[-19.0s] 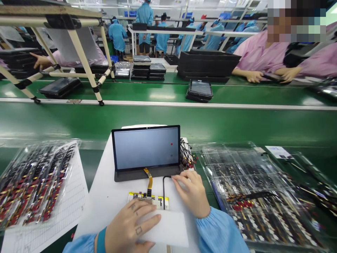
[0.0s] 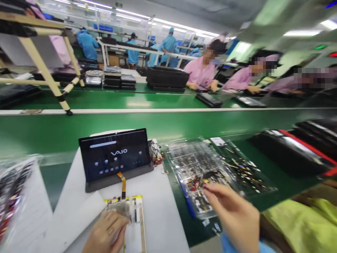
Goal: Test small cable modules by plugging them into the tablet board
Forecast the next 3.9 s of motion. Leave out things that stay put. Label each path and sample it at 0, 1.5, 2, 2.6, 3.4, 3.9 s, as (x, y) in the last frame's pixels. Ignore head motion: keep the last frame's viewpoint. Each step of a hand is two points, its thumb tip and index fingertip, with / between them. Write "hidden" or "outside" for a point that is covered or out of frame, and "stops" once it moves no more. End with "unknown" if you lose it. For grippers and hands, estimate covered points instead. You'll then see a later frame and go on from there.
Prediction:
white foam sheet: (78, 222) (78, 222) (78, 222) (78, 222) (83, 215) (97, 218)
black flex cable module with red tab: (210, 175) (142, 189) (139, 189) (138, 191) (136, 194) (136, 194)
right hand: (205, 191)/(208, 184) (148, 215)/(143, 216) (146, 216)/(141, 217) (146, 216)/(140, 217) (132, 198)/(131, 177) (148, 176)/(143, 165)

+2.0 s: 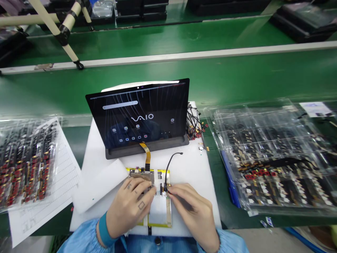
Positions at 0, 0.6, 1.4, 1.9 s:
white foam sheet: (101, 184) (101, 184) (106, 179) (118, 194)
left hand: (150, 192)/(157, 188) (154, 197)/(163, 191) (115, 184)/(115, 169) (114, 195)/(118, 179)
right hand: (172, 192)/(168, 193) (172, 191)/(166, 192) (157, 171)/(156, 150) (183, 155)/(176, 139)

